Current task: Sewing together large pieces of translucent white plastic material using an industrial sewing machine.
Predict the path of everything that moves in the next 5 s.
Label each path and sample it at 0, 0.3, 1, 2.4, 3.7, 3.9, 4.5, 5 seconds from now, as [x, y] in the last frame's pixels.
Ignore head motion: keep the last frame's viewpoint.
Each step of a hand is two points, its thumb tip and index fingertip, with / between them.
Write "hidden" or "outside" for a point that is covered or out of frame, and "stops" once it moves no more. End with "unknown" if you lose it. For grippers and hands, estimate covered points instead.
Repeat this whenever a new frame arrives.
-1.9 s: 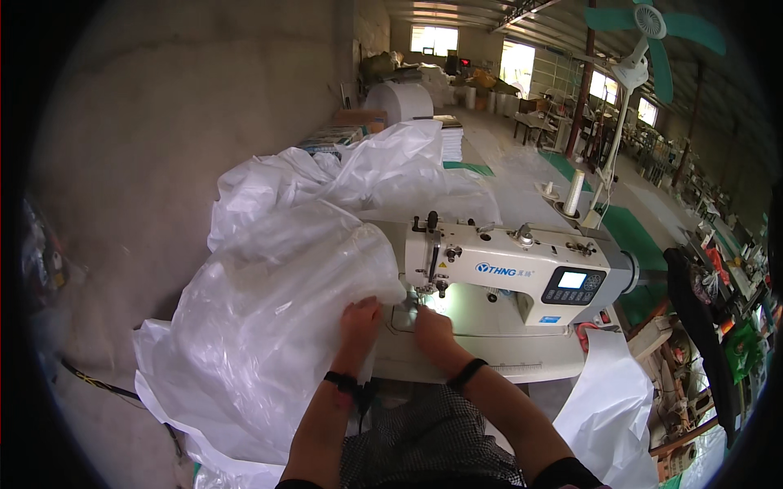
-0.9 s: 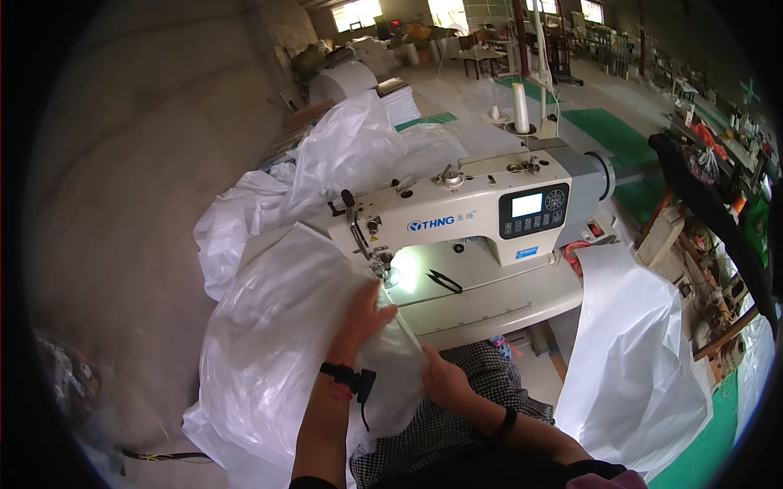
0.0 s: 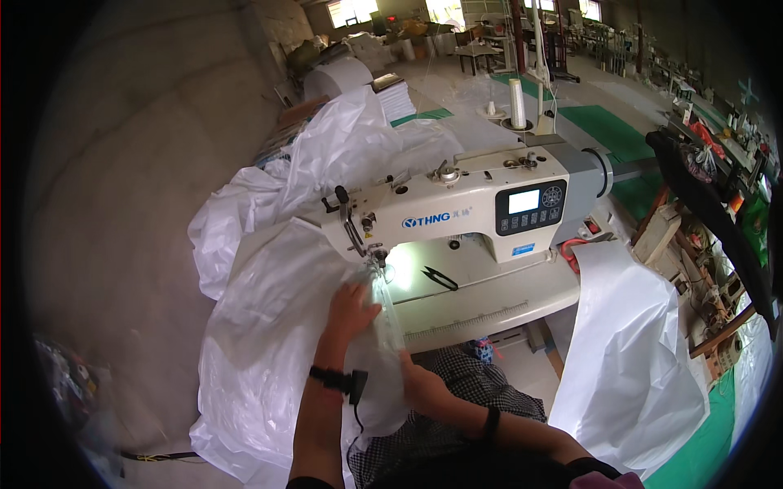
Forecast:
large translucent white plastic bag: [288, 345] [289, 342] [281, 341] [301, 352] [276, 344] [275, 349] [270, 356] [266, 352]
black thread snips: [440, 278] [440, 278] [440, 278] [440, 278] [441, 265] [438, 268] [374, 286] [414, 274]
left hand: [380, 310]/[365, 285] [342, 350]/[324, 329] [325, 292]/[312, 277] [330, 326]/[317, 313] [381, 301]/[380, 296] [375, 284]/[374, 280] [347, 292]/[346, 294] [331, 300]/[334, 300]
right hand: [409, 382]/[407, 354] [404, 372]/[404, 346] [384, 310]/[387, 293] [407, 363]/[411, 334] [448, 280]/[449, 277] [442, 278]/[448, 273] [384, 296]/[388, 291] [420, 287]/[423, 283]

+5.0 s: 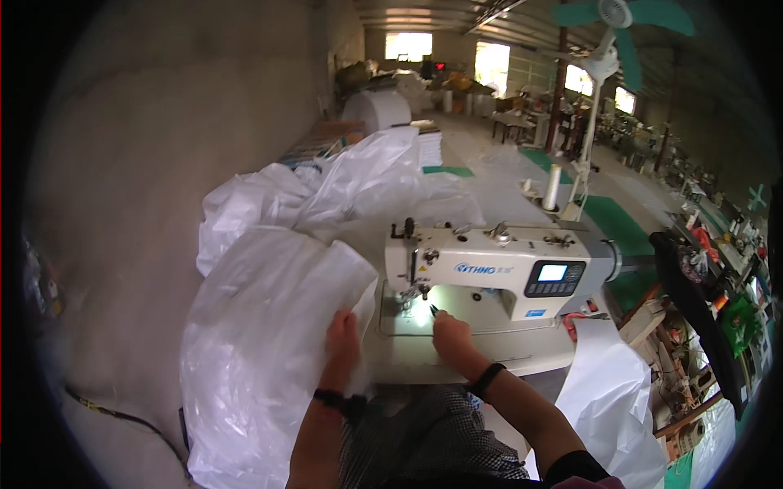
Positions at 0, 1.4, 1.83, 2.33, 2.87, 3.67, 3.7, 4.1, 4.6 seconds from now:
large translucent white plastic bag: [272, 348] [96, 357] [114, 355] [119, 392] [174, 322] [114, 379] [129, 381] [149, 371] [199, 337]
black thread snips: [436, 313] hidden hidden [475, 322] stops
left hand: [354, 317]/[355, 318] [126, 441]/[117, 440] [276, 458]/[266, 463] [183, 472]/[160, 458] [283, 449]/[284, 457] [160, 351]/[160, 331] [197, 344]/[200, 330] [342, 420]/[348, 413] [167, 356]/[163, 351]
right hand: [437, 326]/[440, 323] [76, 190]/[77, 196] unknown

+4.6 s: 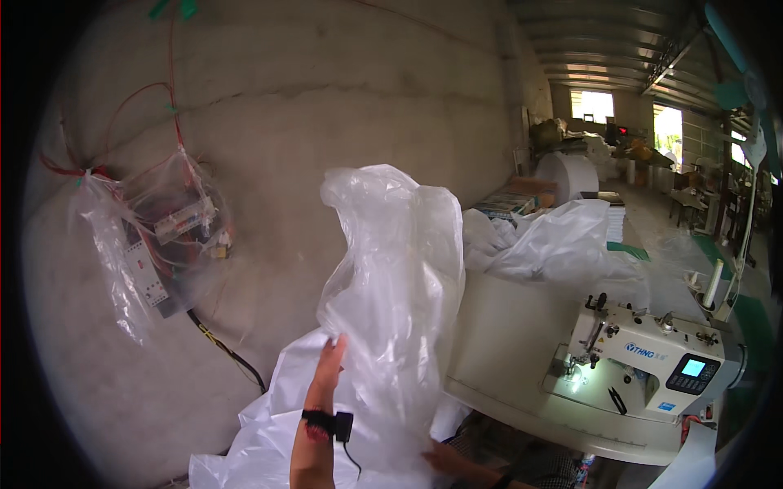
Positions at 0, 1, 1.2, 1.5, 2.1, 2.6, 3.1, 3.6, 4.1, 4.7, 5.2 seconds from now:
large translucent white plastic bag: [379, 336] [435, 366] [432, 368] [433, 357] [435, 362] [442, 327] [439, 380] [438, 388] [411, 409] [417, 399] [427, 390]
left hand: [343, 339]/[337, 333] [389, 416]/[408, 407] [271, 356]/[280, 367] [410, 244]/[400, 221] [378, 302]/[391, 302] [493, 270]/[506, 275] [509, 362]/[511, 346] [480, 330]/[478, 321] [457, 358]/[454, 343] [455, 329]/[448, 322] [468, 313]/[469, 318]
right hand: [422, 459]/[425, 440] [511, 421]/[535, 402] [516, 427]/[522, 418] [517, 454]/[518, 448] [496, 470]/[499, 460] outside/[429, 488] [489, 447]/[482, 447] [457, 466]/[450, 464] outside [611, 421]/[624, 409] [614, 411]/[619, 407]

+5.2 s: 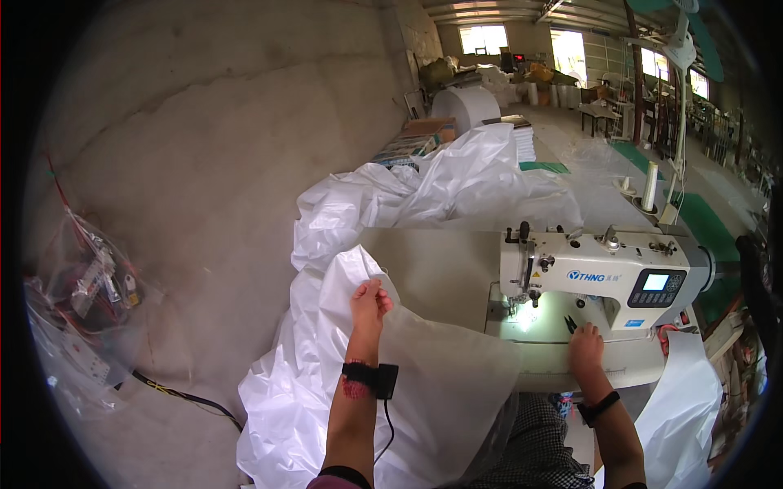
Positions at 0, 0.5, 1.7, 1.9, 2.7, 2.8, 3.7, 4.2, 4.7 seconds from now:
large translucent white plastic bag: [367, 373] [367, 385] [375, 380] [375, 380] [379, 356] [377, 350] [365, 294] [404, 217] hidden
black thread snips: [573, 326] [466, 332] [496, 315] [552, 316] [565, 318] stops
white woven plastic sheet: [675, 416] [675, 416] [675, 416] [675, 416] [675, 416] [675, 416] [675, 416] [672, 458] hidden
left hand: [378, 280]/[381, 285] [388, 320]/[391, 324] [246, 407]/[248, 406] [219, 439]/[207, 437] [447, 323]/[438, 301] unknown
right hand: [577, 339]/[581, 333] [472, 345]/[482, 337] [499, 334]/[508, 329] [551, 328]/[558, 327] [457, 434]/[462, 415] [442, 423]/[447, 409] [466, 476]/[448, 467] [636, 421]/[658, 418] unknown

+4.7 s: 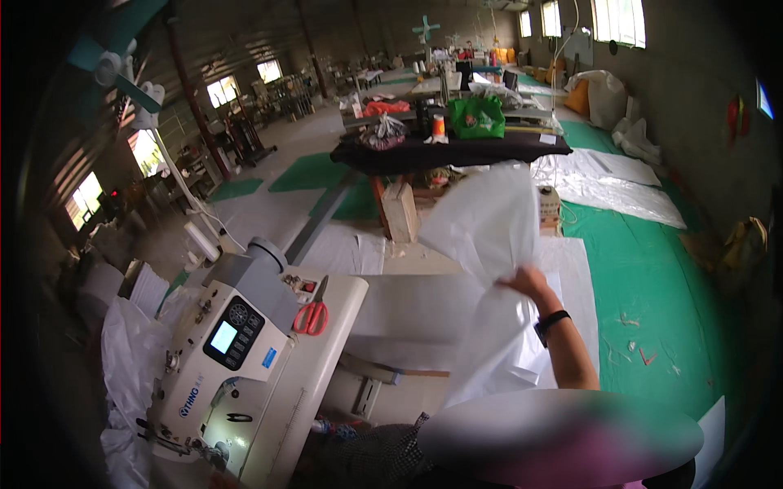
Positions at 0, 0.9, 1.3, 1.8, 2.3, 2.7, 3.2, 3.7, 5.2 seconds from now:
white woven plastic sheet: [495, 281] hidden hidden hidden hidden hidden hidden outside hidden
left hand: [232, 483]/[216, 474] outside unknown

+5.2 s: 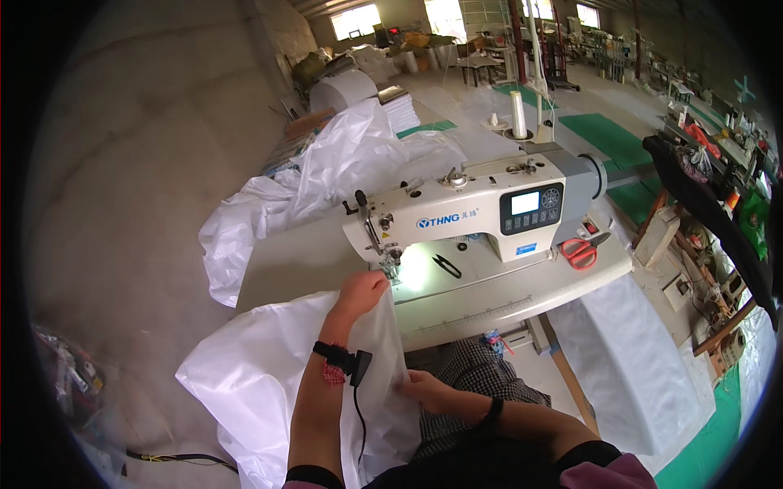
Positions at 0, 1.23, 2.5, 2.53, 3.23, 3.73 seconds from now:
white woven plastic sheet: [294, 385] [306, 377] [306, 370] [307, 370] [304, 361] [306, 363]
left hand: [384, 282]/[381, 282] [392, 285]/[387, 276] [397, 296]/[393, 286] [398, 299]/[394, 290] stops
right hand: [397, 382]/[390, 381] [400, 308]/[401, 296] [402, 332]/[406, 322] [404, 337]/[407, 328] [405, 253]/[400, 262] [403, 252]/[404, 264]

